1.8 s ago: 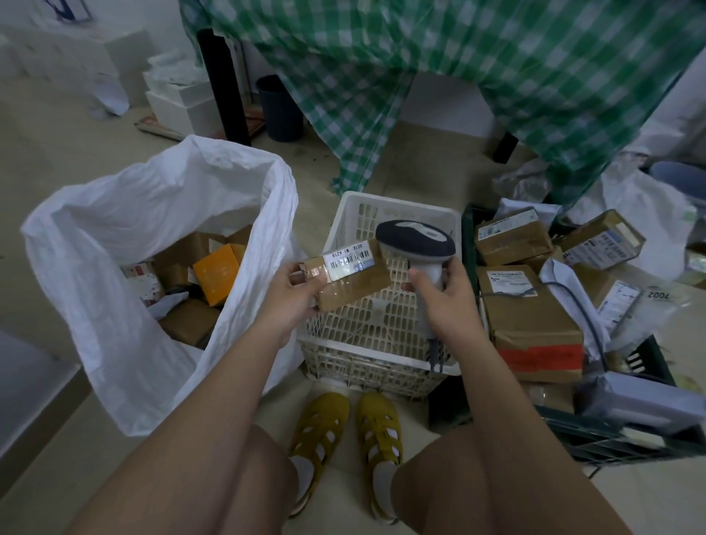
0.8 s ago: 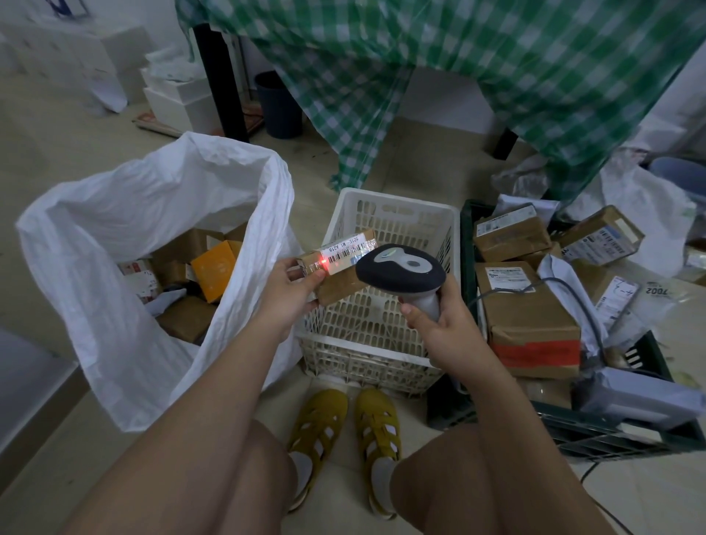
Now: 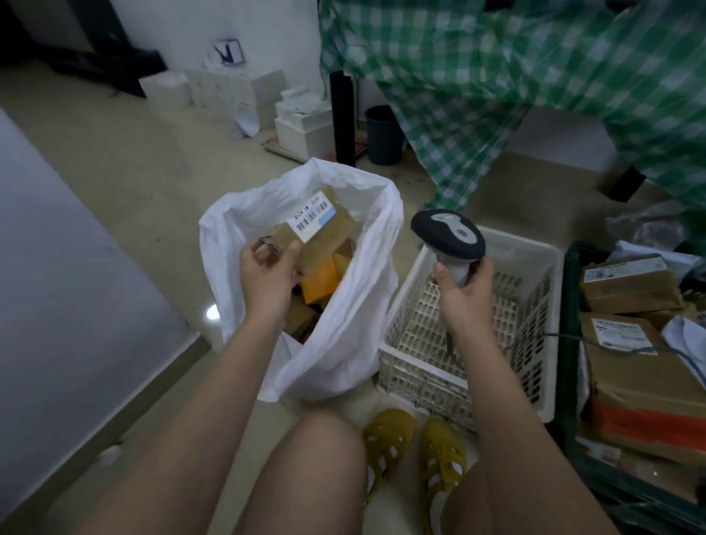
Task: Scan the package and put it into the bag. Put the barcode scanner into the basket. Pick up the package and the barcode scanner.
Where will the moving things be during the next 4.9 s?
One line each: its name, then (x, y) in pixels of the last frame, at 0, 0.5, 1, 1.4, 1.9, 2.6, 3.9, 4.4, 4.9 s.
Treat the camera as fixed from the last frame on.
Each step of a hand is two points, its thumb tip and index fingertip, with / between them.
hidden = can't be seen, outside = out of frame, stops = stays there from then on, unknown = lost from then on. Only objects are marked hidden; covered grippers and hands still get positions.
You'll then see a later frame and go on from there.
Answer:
handheld barcode scanner: (452, 247) (472, 266) (519, 298) (523, 306) (504, 299) (509, 304) (473, 278) (649, 308) (675, 347)
small cardboard box with barcode sticker: (312, 226) (306, 268) (301, 305) stops
long cardboard box with red tape: (640, 381) (640, 381) (640, 381) (644, 373) (646, 365) (662, 385) (617, 381) (628, 401) (629, 404)
left hand: (294, 240)/(270, 235) (332, 252)/(333, 242) (537, 327)/(538, 313) (529, 337)/(523, 309) (511, 328)/(507, 307) (518, 333)/(511, 312) (484, 309)/(476, 293) (654, 344)/(645, 313) (684, 389)/(664, 346)
right hand: (439, 262)/(465, 240) (456, 281)/(480, 270) (529, 332)/(517, 305) (647, 398)/outside (585, 382)/(697, 373) (597, 431)/(694, 441) (629, 442)/(652, 441) (647, 395)/(631, 382) (670, 382)/(648, 358)

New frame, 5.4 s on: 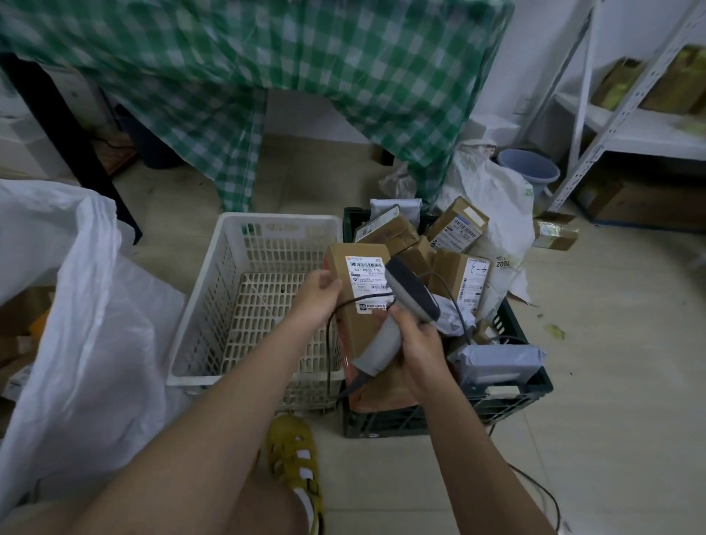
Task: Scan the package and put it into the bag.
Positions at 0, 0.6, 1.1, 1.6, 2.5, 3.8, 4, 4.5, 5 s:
handheld barcode scanner: (405, 301) (398, 292) (334, 237) (310, 172) (275, 257) (295, 322) (296, 321) (270, 263) (85, 213)
long cardboard box with red tape: (368, 320) (364, 321) (242, 255) (170, 258) (229, 328) (214, 323) (214, 324) (144, 270) outside
left hand: (338, 277)/(336, 273) (357, 293)/(348, 298) (253, 246)/(179, 221) (189, 257)/(98, 206) (211, 330)/(165, 278) (203, 323)/(146, 279) (204, 324)/(148, 279) (134, 291)/(50, 244) outside
right hand: (387, 309)/(376, 311) (385, 299)/(380, 304) (315, 252)/(318, 249) (282, 195)/(313, 168) (249, 277)/(277, 255) (283, 342)/(298, 368) (289, 346)/(303, 367) (243, 279)/(256, 289) (54, 232)/(75, 232)

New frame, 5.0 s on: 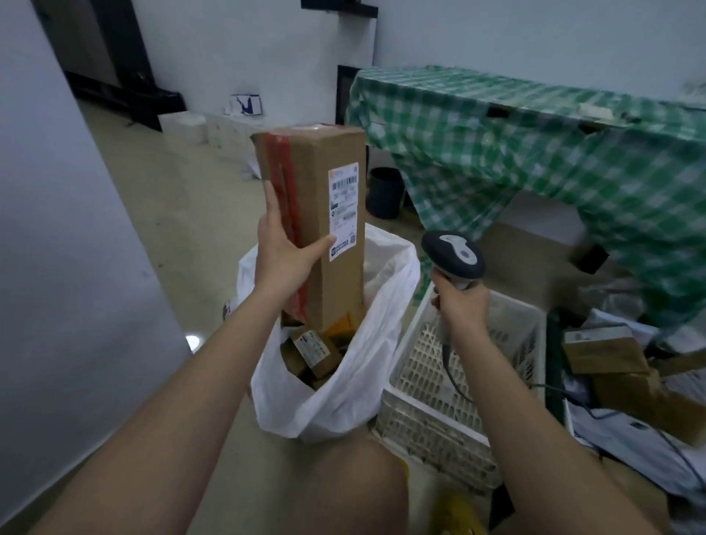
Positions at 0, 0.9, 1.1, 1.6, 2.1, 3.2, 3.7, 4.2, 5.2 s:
handheld barcode scanner: (455, 265) (473, 205) (470, 237) (484, 251) (489, 269) outside outside outside (649, 379)
long cardboard box with red tape: (317, 221) (343, 275) (342, 287) (333, 279) (337, 294) stops
lavender-gray mailer labeled 231: hidden hidden hidden hidden hidden outside outside (612, 375) (509, 344)
large white woven sack: (325, 353) (311, 307) (307, 317) (312, 315) (283, 314) stops
left hand: (335, 232)/(263, 179) (349, 301)/(340, 266) (339, 319)/(341, 279) (317, 316)/(317, 291) (356, 288)/(356, 271) outside outside (591, 353)/(564, 336) (489, 348)/(478, 341)
right hand: (435, 270)/(440, 272) (439, 222)/(454, 215) (436, 245)/(459, 242) (456, 261)/(477, 252) (463, 273)/(475, 276) outside outside outside (597, 369)/(612, 372)

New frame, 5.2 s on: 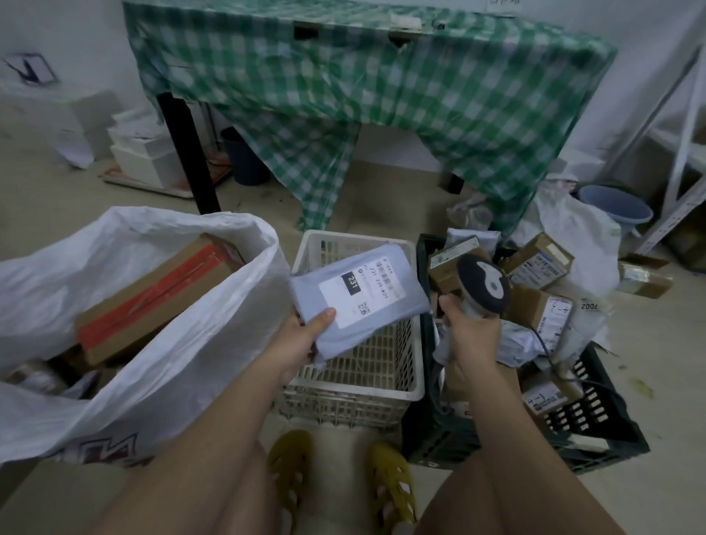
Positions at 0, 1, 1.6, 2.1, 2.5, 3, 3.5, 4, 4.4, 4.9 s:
handheld barcode scanner: (481, 291) (438, 288) (390, 324) (397, 324) (402, 317) (343, 278) (273, 231) (310, 234) (311, 242) (340, 258)
lavender-gray mailer labeled 231: (360, 296) (371, 323) (344, 307) (345, 309) (349, 307) (151, 258) (67, 270) (181, 257) (185, 306) (179, 328)
large white woven sack: (132, 331) (132, 331) (132, 331) (132, 331) (132, 331) (132, 331) (167, 343) (178, 328) (166, 333) (169, 335)
left hand: (336, 308)/(330, 302) (346, 325)/(336, 312) (329, 318)/(328, 307) (330, 319)/(328, 308) (334, 317)/(330, 304) (157, 300)/(139, 277) (58, 294)/(37, 264) (176, 265)/(169, 236) (172, 320)/(171, 285) (209, 266)/(217, 255)
right hand: (439, 295)/(452, 294) (415, 295)/(431, 285) (378, 347)/(389, 355) (386, 346)/(400, 359) (386, 339)/(395, 349) (326, 297)/(333, 314) (234, 248)/(270, 238) (283, 258)/(298, 241) (284, 265)/(304, 249) (312, 273)/(330, 263)

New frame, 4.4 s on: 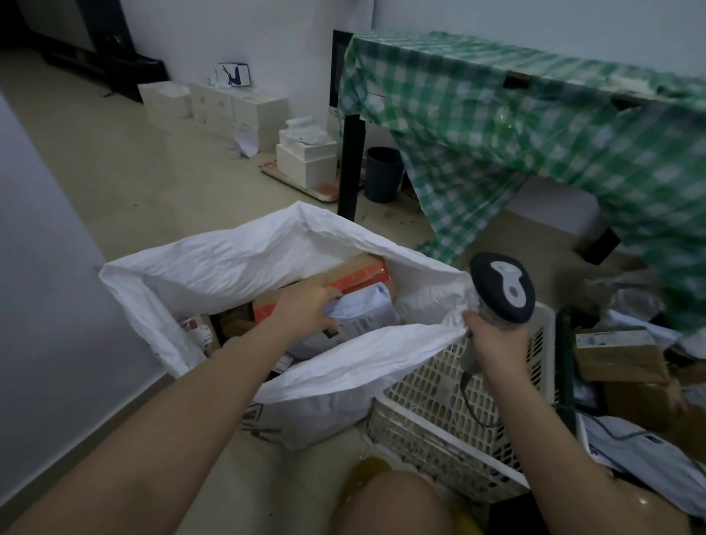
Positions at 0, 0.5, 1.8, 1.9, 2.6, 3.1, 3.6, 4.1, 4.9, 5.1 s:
handheld barcode scanner: (501, 295) (527, 319) (688, 342) (674, 341) outside outside (632, 373) (565, 386) (550, 397) (558, 392)
lavender-gray mailer labeled 231: (355, 314) (347, 351) stops
brown box with large white shipping label: (619, 356) (619, 356) (618, 350) (612, 352) (637, 371) (641, 324) (539, 392) (503, 420) (490, 420) (493, 414)
large white woven sack: (292, 320) (264, 311) stops
left hand: (339, 322)/(342, 290) (412, 292)/(415, 282) (596, 356)/(590, 343) (593, 360)/(589, 340) (608, 362)/(597, 351) (615, 321)/(597, 292) (534, 376)/(537, 333) (541, 368)/(501, 371) (489, 431)/(467, 364) (492, 423)/(467, 358)
right hand: (468, 309)/(485, 297) (494, 326)/(508, 319) (663, 333)/(671, 347) (646, 331)/(661, 344) (694, 381)/outside (704, 351)/outside (592, 379)/(602, 372) (536, 397)/(547, 395) (521, 401)/(534, 405) (536, 393)/(541, 396)

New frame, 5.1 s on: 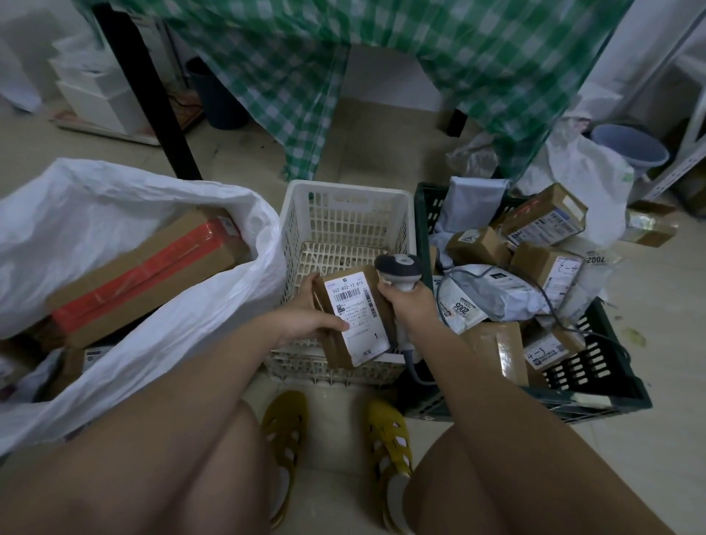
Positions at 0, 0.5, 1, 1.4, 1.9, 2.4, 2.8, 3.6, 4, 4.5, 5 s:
handheld barcode scanner: (399, 275) (408, 292) (413, 302) (443, 268) (392, 214) (263, 197) (264, 154) (348, 202) (577, 257) (519, 267) (497, 203)
brown box with large white shipping label: (353, 317) (348, 294) (349, 291) (365, 292) (237, 273) (40, 278) (119, 261) hidden hidden hidden hidden
large white woven sack: (127, 296) (127, 296) (127, 296) (127, 296) (127, 296) (144, 308) (129, 295) (161, 303) stops
flat white printed mailer: (459, 306) (459, 306) (459, 306) (459, 306) (459, 306) (459, 306) (459, 306) (459, 306) (459, 306) (453, 295) (433, 222)
left hand: (344, 328)/(316, 273) (344, 311)/(309, 254) (347, 311)/(313, 254) (360, 308)/(323, 243) (229, 316)/(126, 206) (55, 316)/outside (103, 300)/(113, 219) (194, 207)/(209, 188) (446, 271)/(441, 254) (445, 290)/(432, 294) (422, 237)/(417, 239)
right hand: (380, 283)/(388, 284) (390, 311)/(403, 325) (402, 324)/(417, 343) (421, 288)/(429, 308) (349, 241)/(356, 245) (246, 239)/(258, 223) (242, 191)/(250, 170) (332, 225)/(340, 228) (553, 278)/(564, 281) (502, 279)/(511, 285) (457, 201)/(470, 207)

